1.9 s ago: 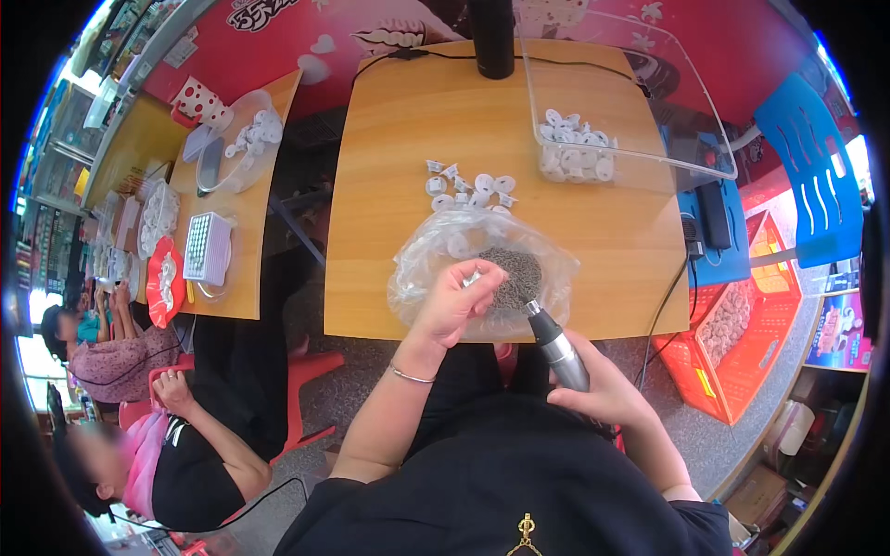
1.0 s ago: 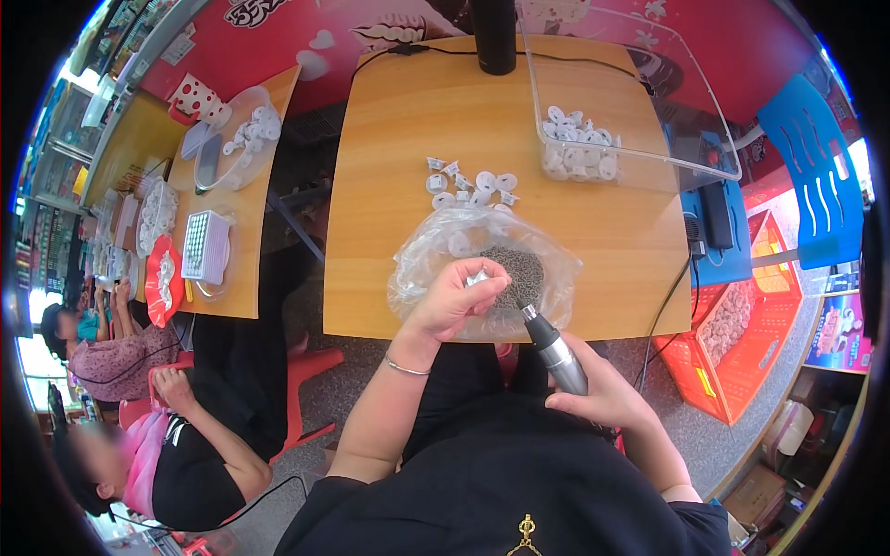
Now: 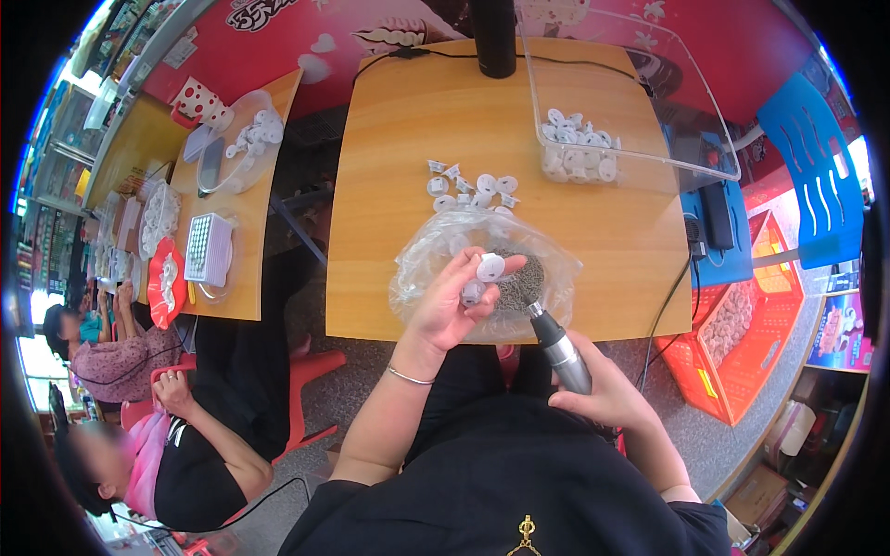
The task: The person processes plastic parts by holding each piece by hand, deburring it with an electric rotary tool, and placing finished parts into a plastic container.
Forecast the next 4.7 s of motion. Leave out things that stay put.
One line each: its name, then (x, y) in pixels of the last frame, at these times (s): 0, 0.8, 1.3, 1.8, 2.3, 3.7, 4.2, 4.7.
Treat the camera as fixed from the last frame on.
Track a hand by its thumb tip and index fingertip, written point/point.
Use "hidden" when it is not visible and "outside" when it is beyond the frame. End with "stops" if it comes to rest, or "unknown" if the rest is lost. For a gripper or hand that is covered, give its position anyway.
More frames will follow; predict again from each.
electric rotary tool: (559, 349) (550, 353) (551, 353) (550, 353) (550, 351) (589, 339) (613, 315) (611, 271)
white round plastic part: (489, 267) (503, 272) (506, 272) (508, 273) (510, 275) (483, 273) (488, 279) (498, 272)
left hand: (477, 253)/(493, 253) (492, 258)/(507, 253) (494, 260)/(511, 254) (499, 263)/(512, 255) (501, 265)/(513, 257) (479, 272)/(490, 248) (485, 279)/(500, 257) (491, 270)/(509, 249)
right hand: (552, 400)/(558, 326) (545, 401)/(549, 330) (545, 401)/(549, 329) (543, 399)/(548, 331) (544, 398)/(548, 329) (581, 373)/(588, 315) (607, 333)/(612, 293) (609, 305)/(627, 249)

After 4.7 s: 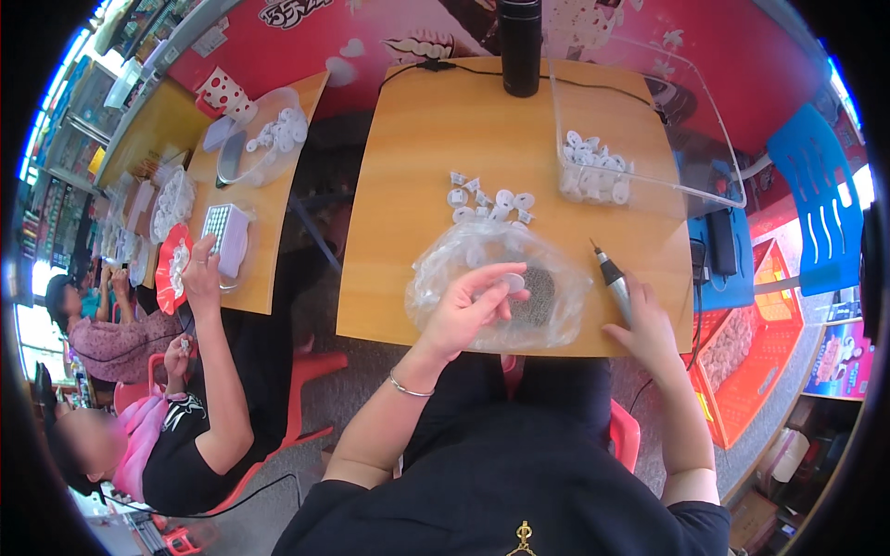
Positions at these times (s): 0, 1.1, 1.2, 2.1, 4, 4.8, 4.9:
left hand: (505, 281)/(523, 262) (692, 481)/(692, 474) (702, 491)/(697, 484) (701, 542)/(696, 540) (753, 504)/(721, 483) (683, 510)/(675, 508) (682, 516)/(676, 513)
right hand: (613, 322)/(632, 269) (767, 490)/(748, 488) (767, 477)/(757, 451) unknown

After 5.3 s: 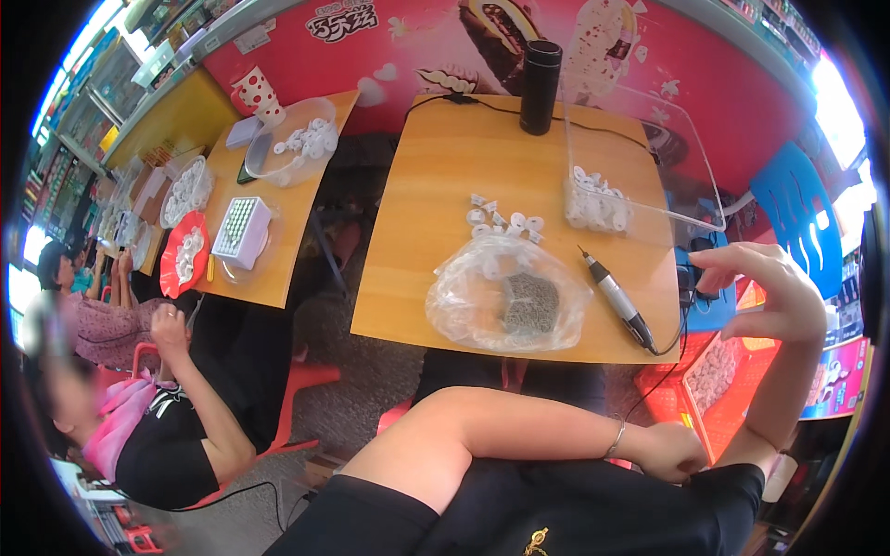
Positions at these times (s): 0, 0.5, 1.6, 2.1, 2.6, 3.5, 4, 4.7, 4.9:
electric rotary tool: (616, 297) (616, 297) (616, 297) (616, 297) (616, 297) (618, 303) (631, 328) (639, 349) (617, 350)
left hand: (683, 477)/(682, 470) (630, 495)/(619, 489) unknown
right hand: (723, 342)/(703, 252) (692, 398)/(693, 331) (640, 379)/(640, 332) (637, 377)/(635, 329) (614, 336)/(615, 294) (621, 318)/(621, 295) (627, 348)/(626, 322) (632, 367)/(631, 341) (610, 364)/(609, 338)

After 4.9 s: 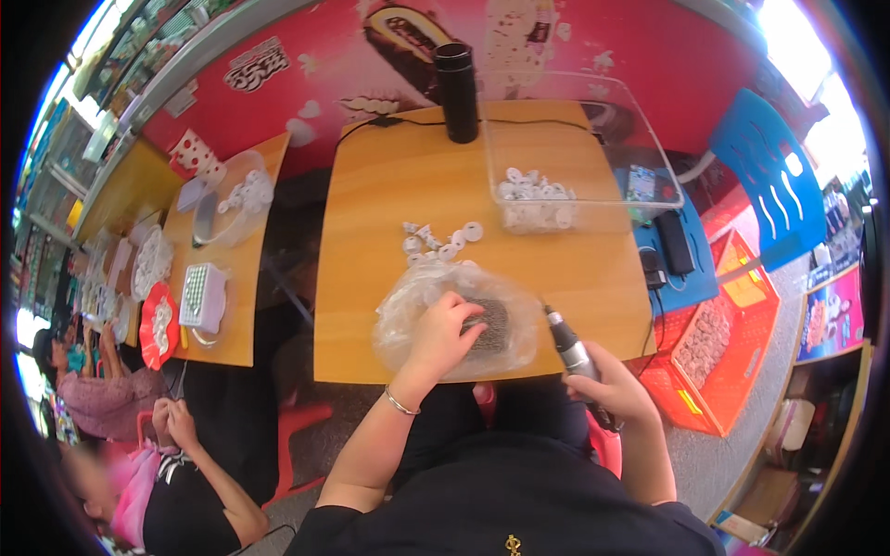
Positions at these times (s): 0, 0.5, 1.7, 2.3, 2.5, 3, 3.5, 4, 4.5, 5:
electric rotary tool: (577, 360) (542, 366) (523, 377) (521, 370) (516, 371) (518, 371) (517, 370) (514, 368) (512, 368) (519, 365)
left hand: (486, 321)/(485, 315) (482, 321)/(481, 319) (465, 315)/(458, 306) (465, 321)/(460, 309) (462, 312)/(461, 303) (463, 313)/(462, 304) (464, 312)/(464, 301) (462, 314)/(465, 306) (459, 313)/(469, 314) (453, 307)/(462, 290)
right hand: (572, 377)/(569, 347) (539, 391)/(534, 359) (517, 397)/(513, 368) (518, 392)/(517, 366) (515, 404)/(511, 362) (516, 410)/(513, 364) (514, 410)/(512, 363) (513, 409)/(511, 356) (512, 411)/(510, 359) (519, 409)/(516, 353)

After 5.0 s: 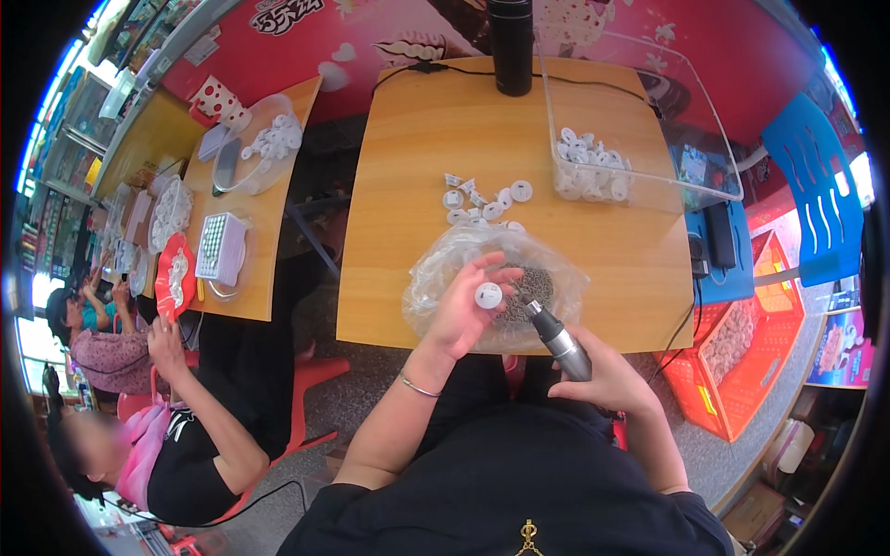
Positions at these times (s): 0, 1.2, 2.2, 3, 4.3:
white round plastic part: (488, 295) (495, 275) (508, 278) (511, 284) hidden
left hand: (495, 271)/(507, 253) (481, 268)/(498, 252) (495, 274)/(510, 257) (499, 280)/(513, 266) (506, 278)/(518, 281)
right hand: (555, 391)/(558, 329) (569, 410)/(561, 341) (559, 398)/(555, 329) stops

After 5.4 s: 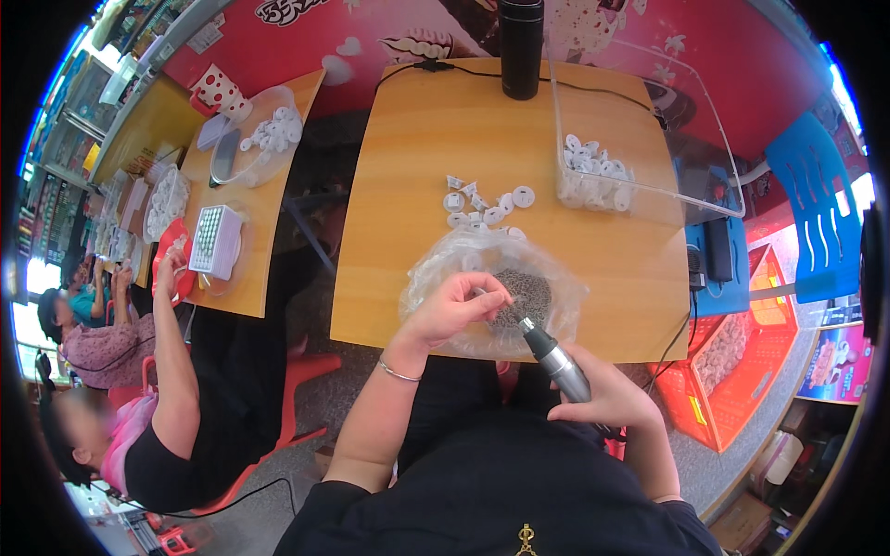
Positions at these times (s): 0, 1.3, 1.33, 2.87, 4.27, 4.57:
left hand: (507, 293)/(513, 301) (506, 288)/(514, 292) (506, 287)/(514, 292) (514, 296)/(518, 299) (494, 262)/(513, 254) (496, 263)/(515, 255)

